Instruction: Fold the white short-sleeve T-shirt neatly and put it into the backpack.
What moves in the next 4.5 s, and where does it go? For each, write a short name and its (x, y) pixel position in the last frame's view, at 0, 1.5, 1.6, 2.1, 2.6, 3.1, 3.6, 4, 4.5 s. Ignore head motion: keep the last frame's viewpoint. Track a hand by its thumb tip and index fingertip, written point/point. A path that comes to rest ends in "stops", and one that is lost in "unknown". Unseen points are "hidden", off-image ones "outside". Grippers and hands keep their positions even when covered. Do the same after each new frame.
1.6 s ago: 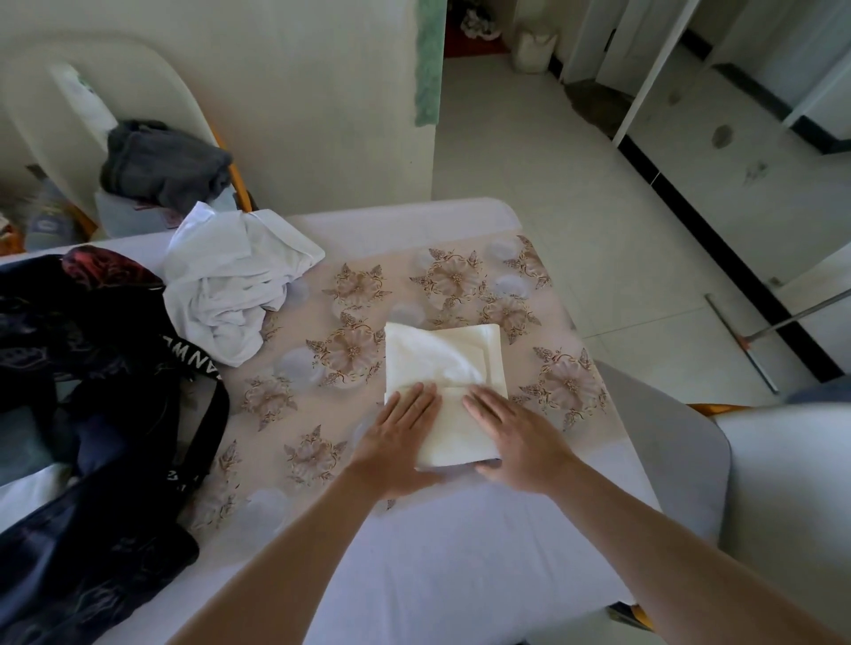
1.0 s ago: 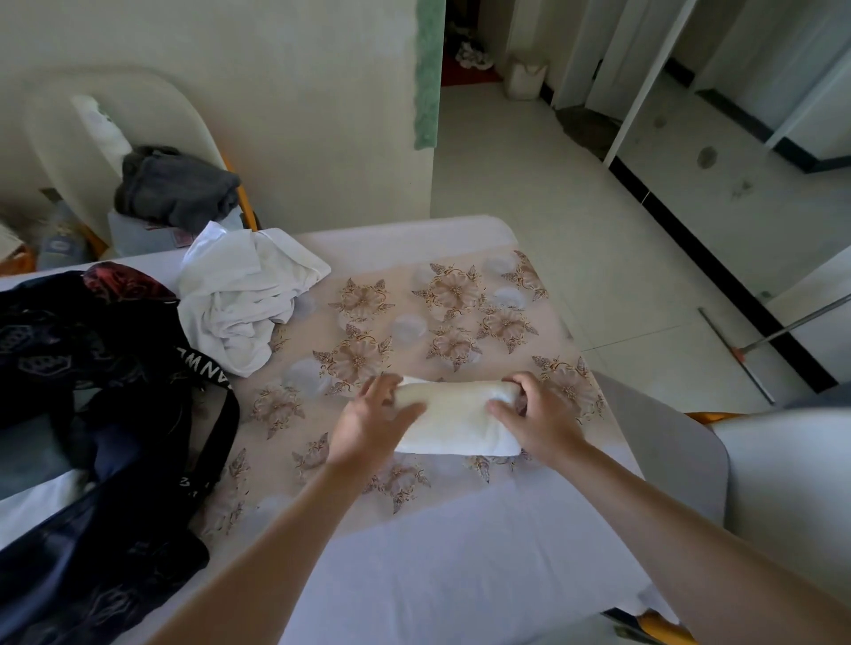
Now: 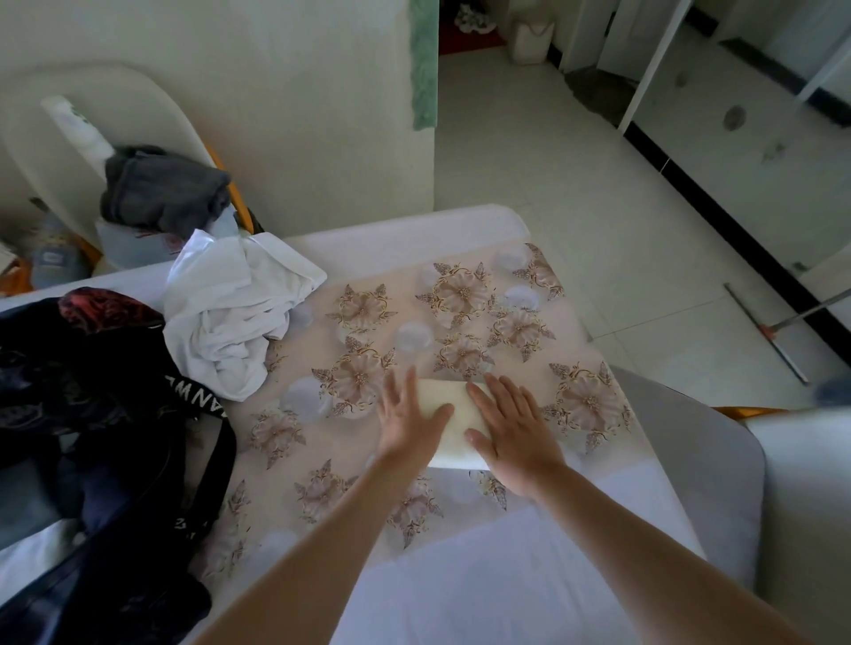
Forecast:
folded white T-shirt: (456, 422) (382, 582) (377, 585) (387, 575) (244, 559) outside outside outside outside
black patterned backpack: (93, 465) (93, 465) (93, 465) (93, 465) (93, 465) (93, 465) (105, 494) (98, 489) (62, 506)
left hand: (446, 404)/(409, 365) (324, 609)/(337, 599) (319, 585)/(338, 565) outside/(353, 577) outside/(168, 593) outside outside outside outside
right hand: (471, 424)/(474, 381) (397, 578)/(376, 546) (391, 589)/(368, 546) (429, 620)/(387, 539) (254, 562)/(229, 527) outside outside outside outside

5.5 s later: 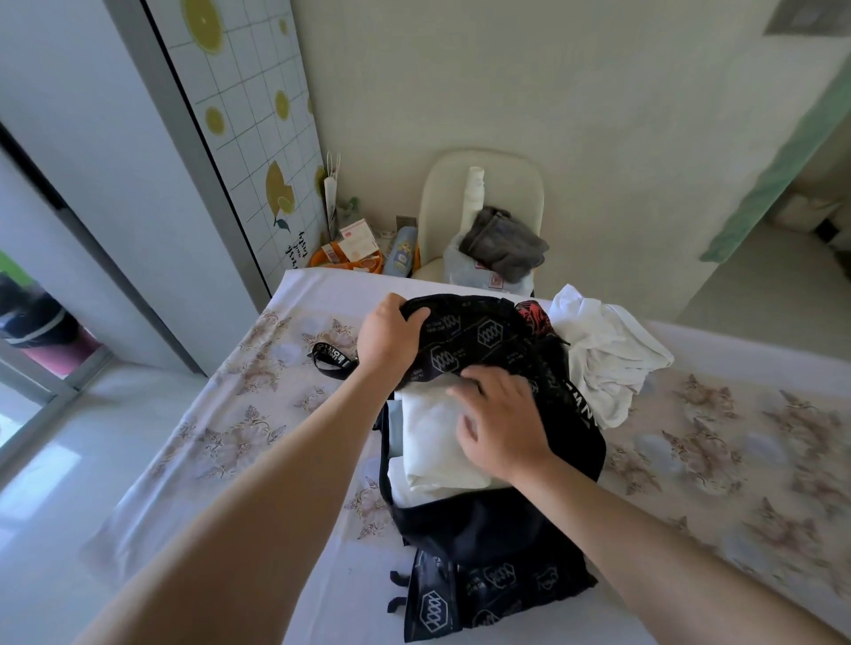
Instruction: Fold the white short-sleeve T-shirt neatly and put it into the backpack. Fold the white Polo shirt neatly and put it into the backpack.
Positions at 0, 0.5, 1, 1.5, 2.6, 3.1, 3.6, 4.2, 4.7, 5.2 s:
folded white T-shirt: (439, 435) (446, 430) (462, 443) (453, 451) (469, 433) stops
white polo shirt: (608, 348) (608, 348) (608, 348) (608, 348) (646, 389) (724, 531) (741, 579) (727, 519) (747, 507) outside
black patterned backpack: (485, 446) (488, 442) (495, 430) stops
left hand: (422, 304)/(403, 306) (414, 368)/(434, 338) (452, 404)/(467, 393) (474, 408)/(465, 401) (633, 401)/(631, 383) (701, 506)/(699, 500) (800, 564)/(803, 544) (725, 538)/(768, 521) (803, 605)/(777, 593) outside
right hand: (461, 422)/(452, 390) (547, 357)/(521, 327) (491, 426)/(478, 394) (501, 422)/(492, 415) (675, 421)/(680, 419) (765, 571)/(725, 503) outside/(849, 577) outside/(811, 548) outside outside

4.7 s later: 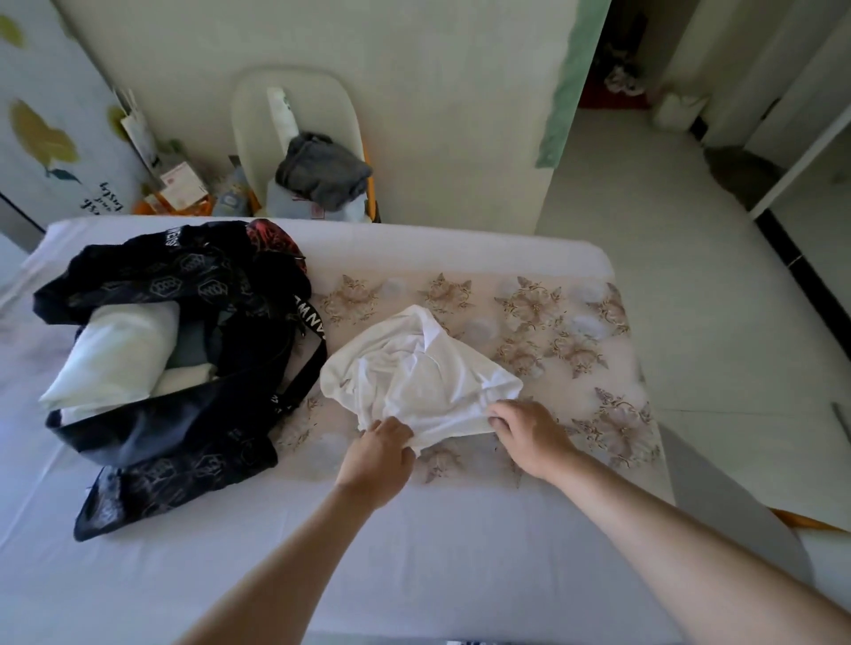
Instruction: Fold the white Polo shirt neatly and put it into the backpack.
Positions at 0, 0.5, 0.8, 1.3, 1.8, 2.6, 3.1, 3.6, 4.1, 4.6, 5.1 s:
white polo shirt: (418, 379) (373, 373) (373, 344) (243, 350) (325, 386) (396, 338) (400, 350) (403, 351) (404, 357) (412, 426) (447, 417)
left hand: (404, 446)/(407, 443) (366, 311)/(369, 221) (227, 53)/(243, 58) unknown
right hand: (496, 414)/(490, 420) (486, 270)/(475, 235) (506, 127)/(499, 130) unknown

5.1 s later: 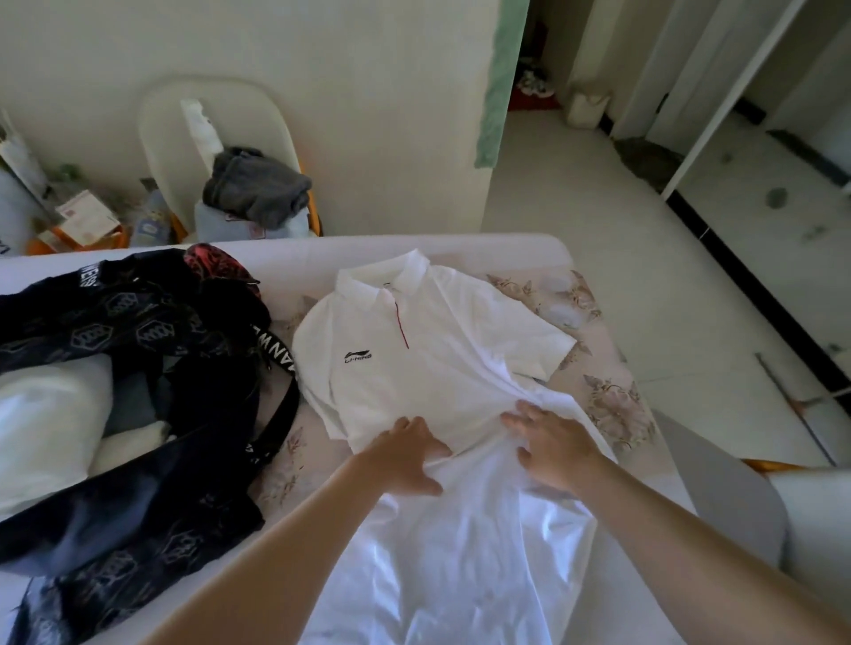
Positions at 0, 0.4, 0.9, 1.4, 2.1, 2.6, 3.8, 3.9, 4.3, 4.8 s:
white polo shirt: (452, 432) (453, 434) (451, 423) (435, 423) (456, 409) (466, 396) (452, 394) (451, 396) (454, 396) (427, 391)
left hand: (439, 486)/(451, 447) (348, 386)/(358, 359) (306, 341)/(303, 342) (386, 376)/(385, 343) (499, 333)/(498, 310) (522, 337)/(523, 301) (477, 298)/(483, 289) (477, 315)/(478, 296) (335, 338)/(344, 314) (247, 361)/(235, 337)
right hand: (519, 441)/(505, 416) (454, 397)/(444, 380) (424, 384)/(424, 355) (439, 370)/(437, 340) (571, 322)/(582, 320) (560, 323)/(561, 309) (522, 345)/(521, 333) (515, 339)/(520, 334) (397, 346)/(383, 333) (257, 351)/(257, 360)

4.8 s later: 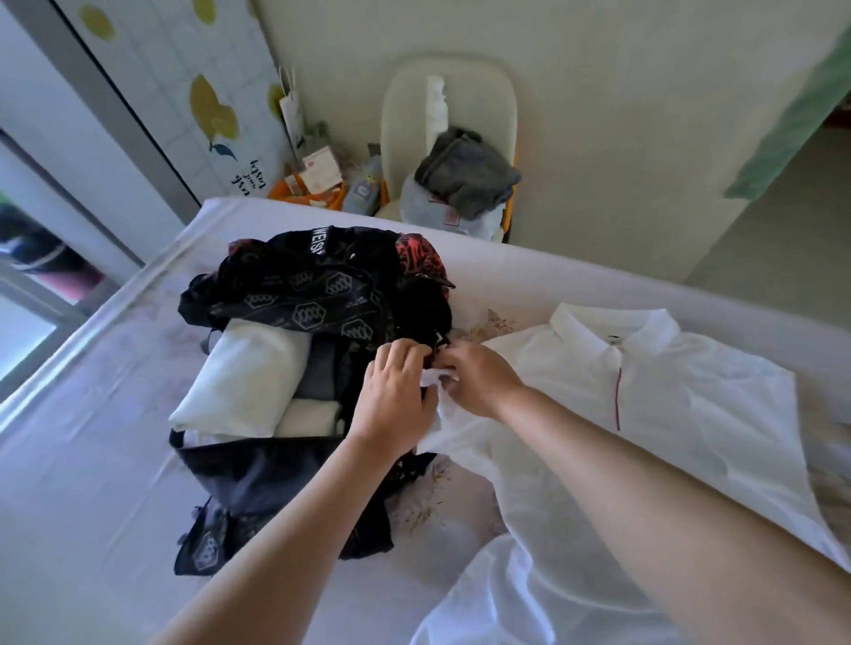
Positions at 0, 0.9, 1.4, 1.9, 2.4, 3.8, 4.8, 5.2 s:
white polo shirt: (625, 512) (636, 522) (635, 519) (646, 506) (633, 506) (603, 537) (612, 607) (613, 477)
left hand: (428, 383)/(423, 352) (541, 445)/(547, 434) (527, 493)/(514, 486) (512, 354)/(534, 344) (534, 397)/(542, 380) (450, 578)/(441, 509) (417, 641)/outside (508, 368)/(513, 331)
right hand: (439, 374)/(435, 382) (619, 377)/(608, 397) (602, 396)/(593, 372) (583, 389)/(580, 385) (578, 431)/(574, 399) (586, 597)/(599, 552) outside (696, 429)/(713, 390)

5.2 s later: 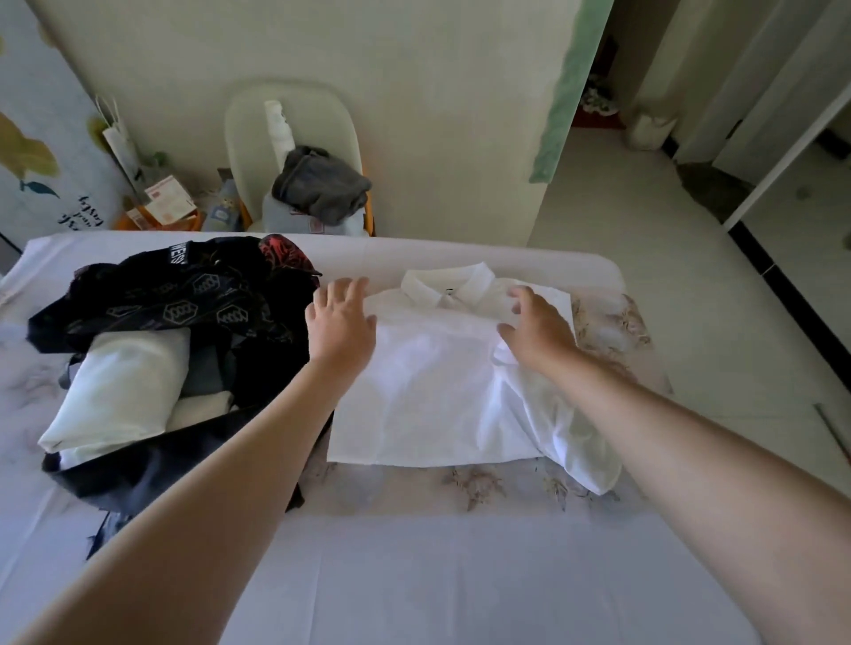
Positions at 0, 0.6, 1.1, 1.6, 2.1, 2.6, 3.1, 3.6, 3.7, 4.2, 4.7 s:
white polo shirt: (459, 375) (468, 361) (461, 434) (465, 439) (463, 403) (459, 404) (471, 408) (547, 417) (549, 421) (546, 415) (525, 415)
left hand: (367, 314)/(365, 286) (398, 425)/(404, 425) (440, 444)/(446, 449) (419, 395)/(437, 375) (393, 323)/(399, 289) (460, 396)/(461, 363) (500, 469)/(491, 425) (506, 455)/(524, 435) (465, 458)/(470, 429) (425, 404)/(422, 406) (408, 325)/(407, 330)
right hand: (502, 325)/(508, 298) (504, 433)/(474, 398) (531, 445)/(517, 426) (567, 401)/(565, 401) (565, 317)/(561, 281) (577, 404)/(596, 391) (533, 459)/(525, 427) (572, 467)/(580, 435) (531, 478)/(527, 437) (477, 394)/(468, 386) (466, 330)/(457, 325)

